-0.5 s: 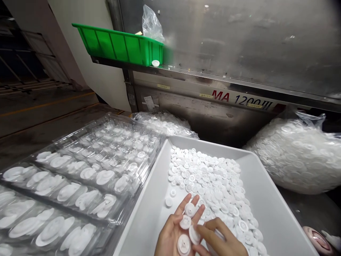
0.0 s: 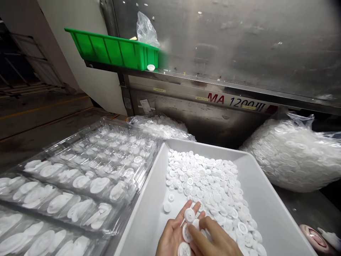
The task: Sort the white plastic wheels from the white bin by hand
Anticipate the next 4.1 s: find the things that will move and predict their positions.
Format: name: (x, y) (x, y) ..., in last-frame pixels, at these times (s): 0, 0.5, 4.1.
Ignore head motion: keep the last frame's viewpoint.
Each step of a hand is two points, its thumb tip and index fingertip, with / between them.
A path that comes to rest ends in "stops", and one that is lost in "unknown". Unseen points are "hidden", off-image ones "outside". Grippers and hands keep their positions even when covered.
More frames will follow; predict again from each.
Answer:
handful of white plastic wheels: (188, 231) (185, 227) (216, 236)
left hand: (179, 213)/(191, 201) (182, 214)/(189, 200) (188, 230)/(187, 214)

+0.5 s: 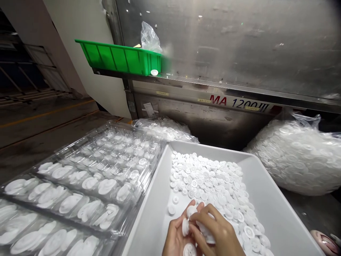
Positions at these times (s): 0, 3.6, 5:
handful of white plastic wheels: (190, 229) (222, 237) (210, 235)
left hand: (187, 216)/(194, 202) (193, 231)/(192, 215) (207, 215)/(205, 202)
right hand: (194, 226)/(188, 226) (223, 207)/(218, 213) (223, 218)/(221, 228)

